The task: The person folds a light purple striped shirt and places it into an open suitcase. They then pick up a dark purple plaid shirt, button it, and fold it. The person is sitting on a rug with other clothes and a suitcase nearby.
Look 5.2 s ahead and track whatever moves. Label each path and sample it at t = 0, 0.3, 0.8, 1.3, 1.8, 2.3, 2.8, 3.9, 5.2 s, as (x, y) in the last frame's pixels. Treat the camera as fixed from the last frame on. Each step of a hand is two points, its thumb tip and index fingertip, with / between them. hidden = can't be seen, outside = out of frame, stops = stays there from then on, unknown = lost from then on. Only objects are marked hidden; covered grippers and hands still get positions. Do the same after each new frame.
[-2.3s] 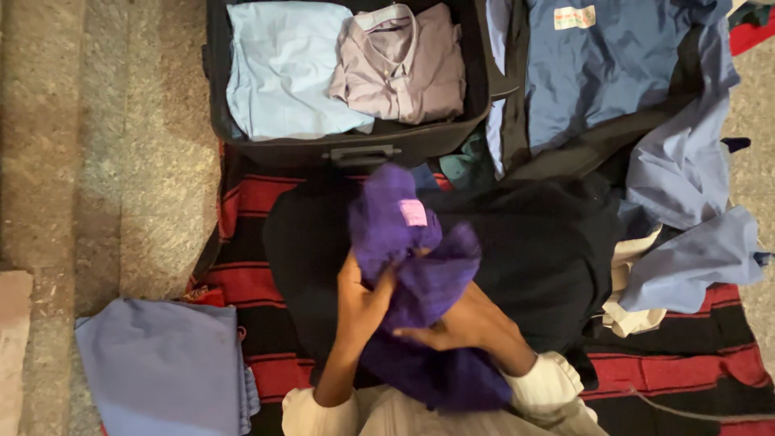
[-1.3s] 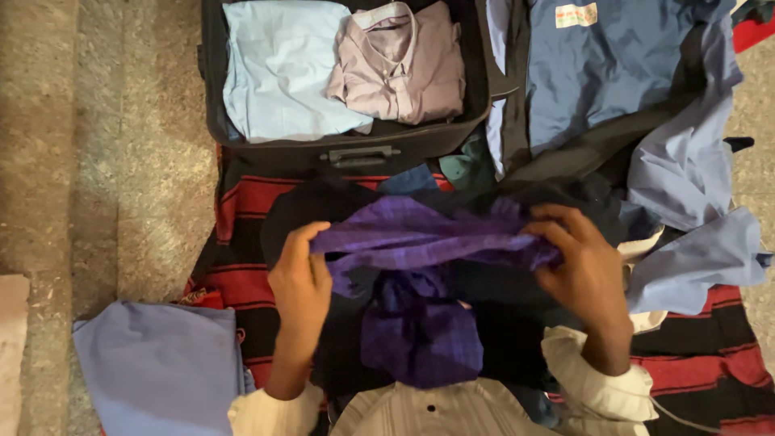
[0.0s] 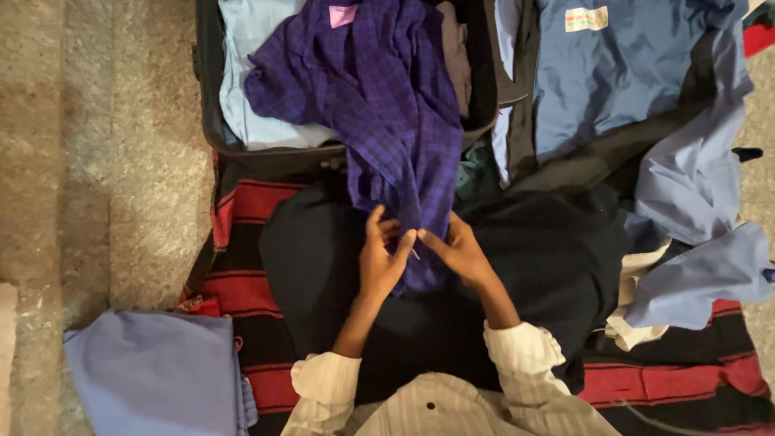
dark purple plaid shirt: (381, 115) (388, 139) (400, 187) (382, 183) (390, 165) (394, 214) (433, 298) (417, 291) (363, 113)
left hand: (410, 234)/(386, 210) (396, 241)/(401, 240) (294, 288)/(292, 284) (349, 259)/(289, 235) (377, 270)/(361, 237) (428, 297)/(415, 278) (438, 307)/(403, 269) (304, 271)/(306, 245) (423, 238)/(413, 254)
right hand: (423, 234)/(422, 213) (448, 248)/(447, 232) (575, 295)/(557, 253) (472, 246)/(499, 209) (446, 218)/(453, 196) (465, 252)/(442, 263) (471, 278)/(436, 246) (569, 246)/(553, 235) (464, 193)/(440, 186)

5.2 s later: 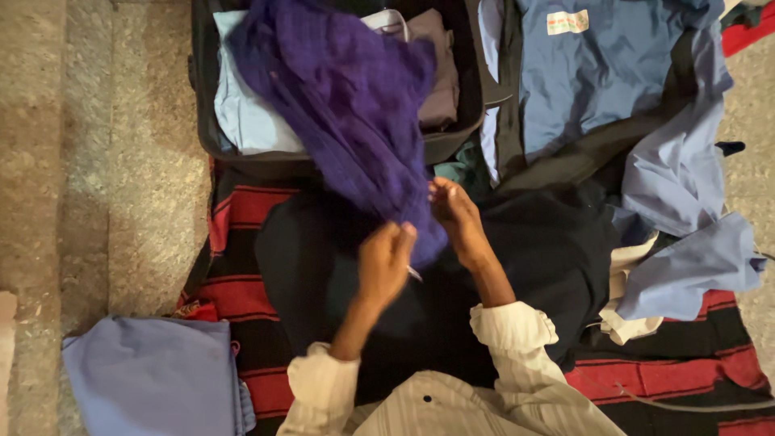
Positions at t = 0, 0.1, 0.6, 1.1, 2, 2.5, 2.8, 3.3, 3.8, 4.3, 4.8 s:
dark purple plaid shirt: (357, 115) (387, 163) (413, 220) (425, 270) (432, 286) (370, 133) (361, 151) (385, 189) (380, 186) (384, 237) (377, 225)
left hand: (418, 232)/(409, 248) (460, 292)/(443, 303) (373, 271)/(367, 231) (417, 294)/(429, 279) (321, 303)/(333, 274) (246, 66)/(200, 44) (344, 218)/(295, 200) (231, 245)/(227, 242) (300, 233)/(275, 222) (400, 353)/(389, 345) (336, 182)/(307, 171)
right hand: (456, 189)/(434, 185) (475, 178)/(437, 176) (435, 306)/(420, 286) (445, 259)/(448, 224) (557, 277)/(558, 263) (499, 34)/outside (410, 214)/(449, 178) (603, 239)/(620, 234) (481, 206)/(507, 187) (466, 356)/(458, 345) (390, 235)/(411, 203)

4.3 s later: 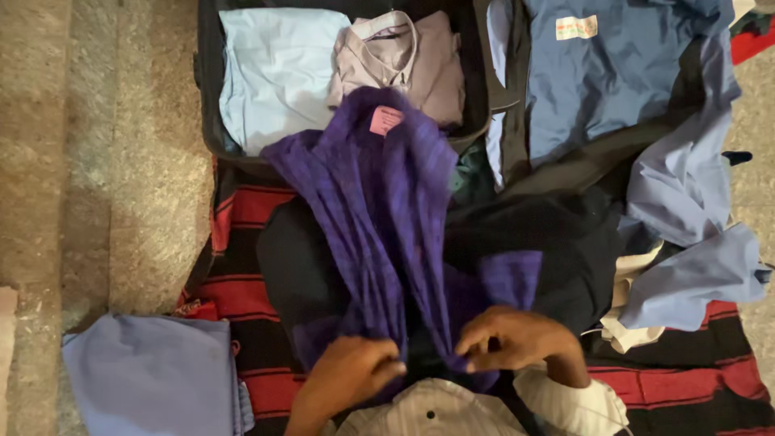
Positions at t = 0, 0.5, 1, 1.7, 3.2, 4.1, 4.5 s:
dark purple plaid shirt: (390, 242) (382, 231) (382, 229) (390, 228) (389, 236) stops
left hand: (403, 361)/(392, 352) (343, 185)/(314, 174) (378, 215)/(374, 208) (378, 186)/(368, 183) (401, 203)/(396, 199) (427, 210)/(426, 199) (422, 214)/(419, 213)
right hand: (470, 366)/(461, 354) (395, 240)/(418, 209) (378, 219)/(401, 185) (455, 201)/(440, 196) (406, 247)/(409, 230) (440, 212)/(444, 206) (431, 214)/(436, 204)

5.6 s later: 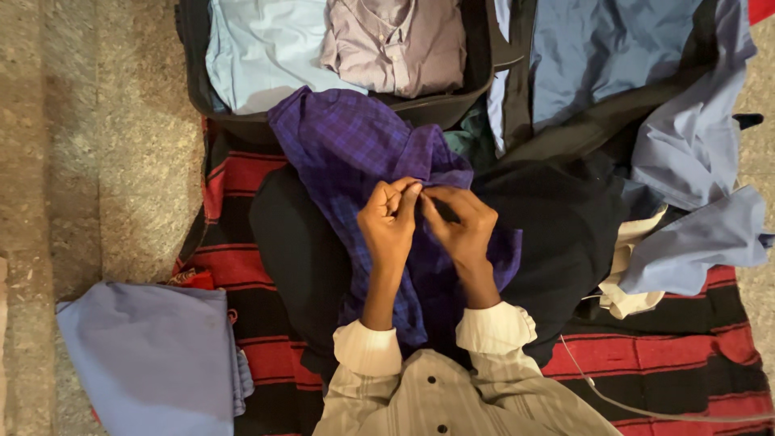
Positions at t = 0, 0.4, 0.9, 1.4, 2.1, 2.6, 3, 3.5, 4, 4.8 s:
dark purple plaid shirt: (387, 216) (387, 216) (388, 216) (394, 218) (394, 216) (396, 216) (395, 218) (396, 219) (396, 149) (385, 172)
left hand: (415, 185)/(397, 209) (409, 184)/(397, 209) (411, 188)/(389, 208) (391, 176)/(387, 170) (412, 171)/(402, 160) (397, 159)/(396, 137) (392, 170)/(386, 154) (375, 152)/(368, 147) (361, 5)/outside (334, 244)/(329, 234)
right hand: (426, 196)/(432, 188) (420, 197)/(426, 188) (427, 190)/(429, 182) (441, 183)/(445, 171) (455, 186)/(445, 159) (461, 190)/(449, 192) (440, 182)/(451, 162) (463, 165)/(465, 145) unknown

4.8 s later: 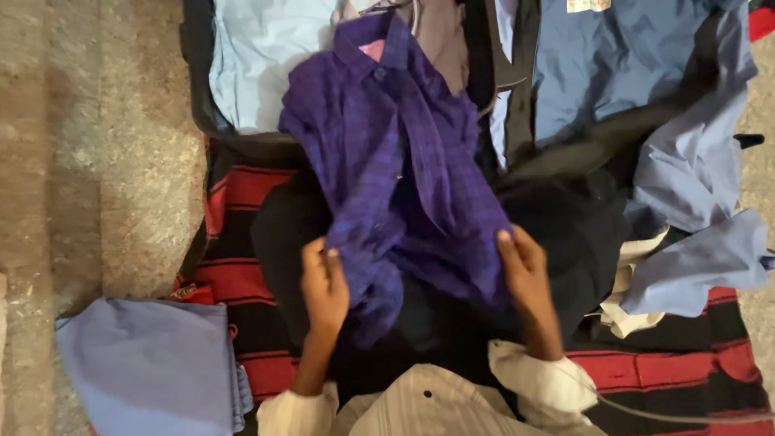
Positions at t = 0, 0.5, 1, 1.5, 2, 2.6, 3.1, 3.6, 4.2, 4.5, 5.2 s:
dark purple plaid shirt: (390, 182) (403, 220) (408, 218) (409, 224) stops
left hand: (337, 253)/(333, 243) (337, 280)/(320, 276) (393, 135)/(392, 129) (399, 149)/(393, 148) (412, 168)/(409, 165) (410, 169)/(410, 165) (411, 172)/(410, 166) (406, 169)/(402, 165) (395, 201)/(391, 188) (400, 201)/(394, 195) (411, 201)/(408, 195)
right hand: (495, 236)/(485, 237) (511, 267)/(531, 241) (408, 142)/(414, 121) (427, 153)/(428, 145) (423, 173)/(422, 167) (424, 174)/(418, 167) (419, 175)/(418, 169) (417, 174)/(415, 171) (412, 204)/(424, 196) (410, 204)/(423, 192) (426, 204)/(426, 199)

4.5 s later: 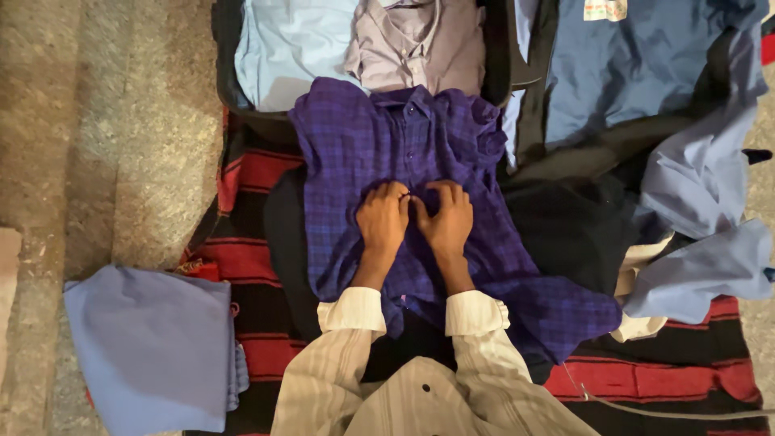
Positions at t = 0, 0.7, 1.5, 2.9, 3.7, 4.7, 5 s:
dark purple plaid shirt: (412, 218) (413, 219) (411, 219) (412, 217) (421, 192) (415, 172) (418, 168)
left hand: (408, 194)/(402, 188) (419, 194)/(417, 189) (420, 192)/(418, 190) (420, 192)/(417, 181) (305, 80)/(290, 69) (408, 144)/(403, 143) (417, 151)/(417, 149)
right hand: (418, 198)/(431, 187) (433, 198)/(433, 194) (432, 198)/(433, 192) (431, 194)/(431, 186) (556, 76)/(555, 75) (428, 142)/(436, 137) (429, 150)/(434, 146)

